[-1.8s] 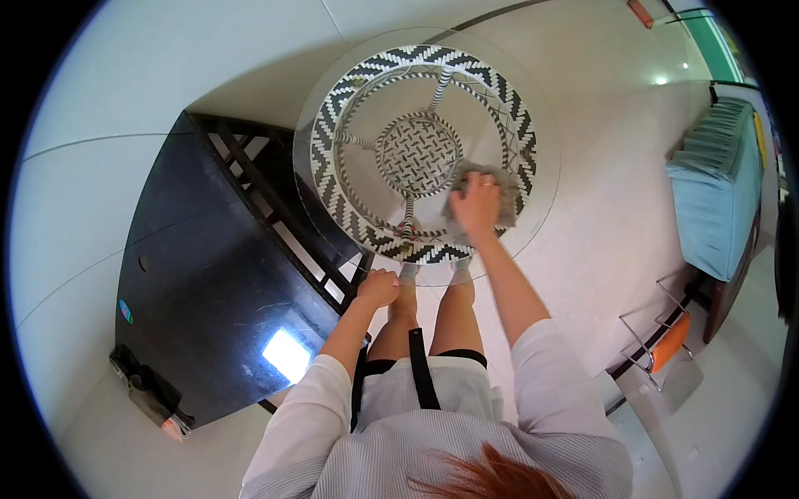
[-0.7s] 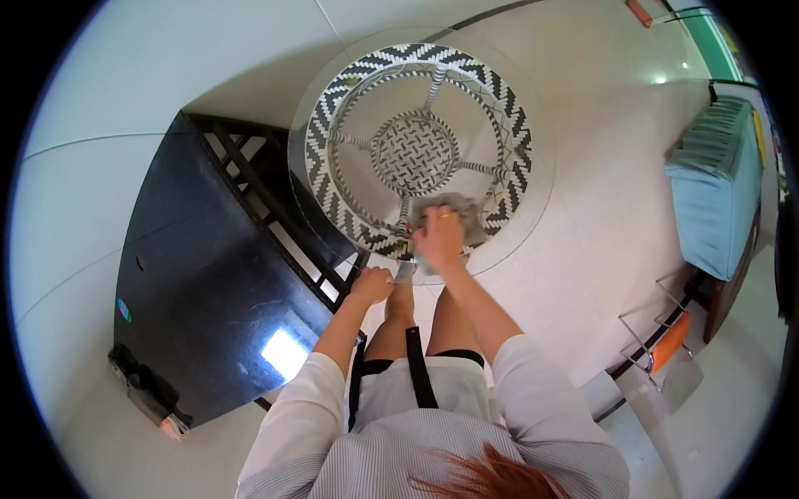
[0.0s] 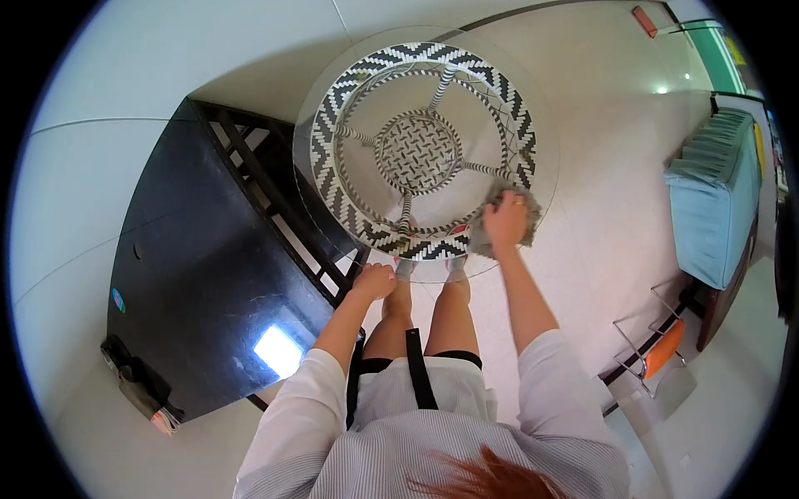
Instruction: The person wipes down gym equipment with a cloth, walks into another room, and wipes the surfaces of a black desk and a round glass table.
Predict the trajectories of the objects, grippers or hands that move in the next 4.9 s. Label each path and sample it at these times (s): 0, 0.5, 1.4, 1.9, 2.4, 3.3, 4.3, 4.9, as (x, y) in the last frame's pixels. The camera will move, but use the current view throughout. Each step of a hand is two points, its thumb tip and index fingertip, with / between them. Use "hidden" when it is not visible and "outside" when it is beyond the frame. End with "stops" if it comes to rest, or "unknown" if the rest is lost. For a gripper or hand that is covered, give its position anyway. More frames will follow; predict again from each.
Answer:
grey cleaning cloth: (507, 216) (459, 230) (433, 232) (436, 196) (386, 203) (354, 194) (329, 149) (318, 165)
left hand: (391, 280)/(389, 279) (393, 281)/(391, 279) (390, 276)/(387, 276) (392, 274)/(391, 274) (394, 275)/(393, 270) (396, 241)/(392, 242) (406, 197)/(387, 185) (397, 203)/(398, 208)
right hand: (493, 206)/(505, 197) (442, 244)/(442, 230) (420, 260)/(415, 246) (414, 206)/(420, 189) (377, 222)/(366, 209) (351, 218)/(340, 208) (330, 175)/(318, 170) (312, 194)/(302, 183)

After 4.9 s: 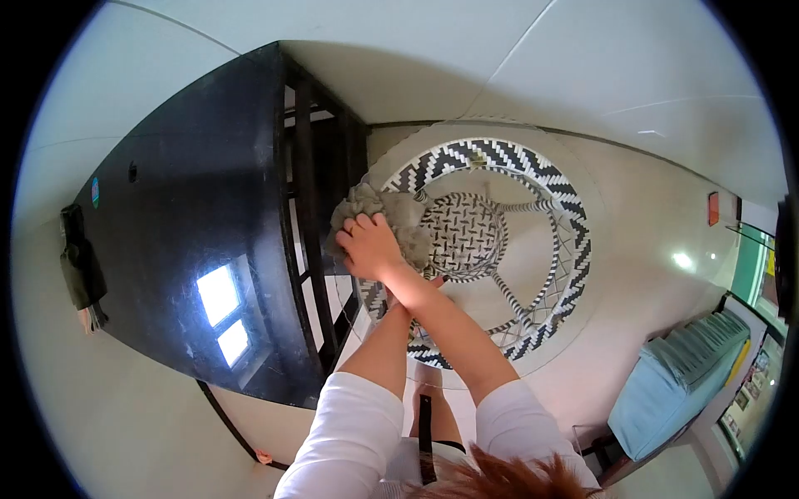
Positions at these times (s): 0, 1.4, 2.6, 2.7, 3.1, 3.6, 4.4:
grey cleaning cloth: (375, 225) (572, 183) (595, 236) (575, 223) (484, 242) (598, 262) (597, 266)
left hand: (416, 273)/(413, 273) (442, 279)/(433, 296) stops
right hand: (352, 252)/(348, 233) (563, 167)/(578, 149) (577, 223)/(595, 211) (550, 220)/(567, 202) (458, 272)/(454, 249) (584, 254)/(603, 247) (579, 269)/(593, 253)

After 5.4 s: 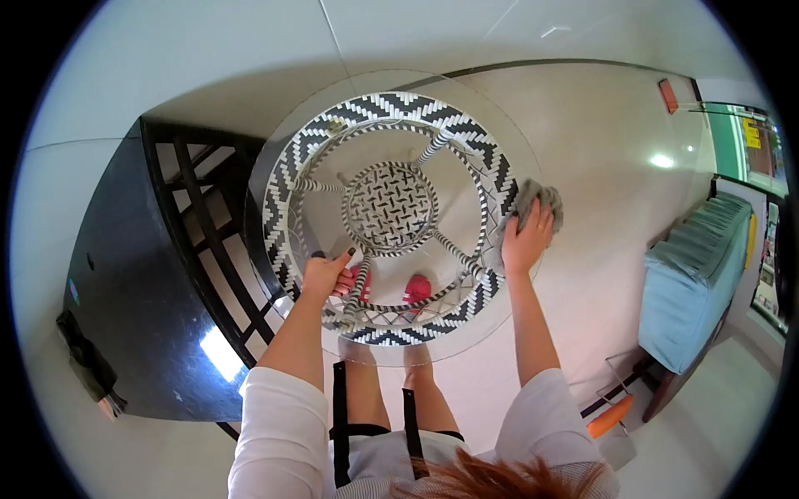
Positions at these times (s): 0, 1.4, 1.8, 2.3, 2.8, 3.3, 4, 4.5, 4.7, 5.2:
grey cleaning cloth: (532, 212) (483, 270) (431, 263) (467, 307) (437, 298) (454, 329) (483, 327) (385, 327) (453, 302) (406, 314)
left hand: (350, 252)/(347, 275) (352, 250)/(347, 274) (351, 252)/(348, 272) (350, 251)/(348, 270) (350, 253)/(348, 270) (352, 297)/(359, 309) (351, 328)/(359, 336) (351, 347)/(356, 358) stops
right hand: (513, 217)/(536, 199) (452, 271)/(477, 256) (406, 290)/(411, 263) (434, 305)/(458, 291) (407, 320)/(413, 297) (422, 333)/(443, 317) (459, 334)/(475, 319) (376, 353)/(369, 337) (445, 320)/(443, 302) (389, 337)/(387, 319)

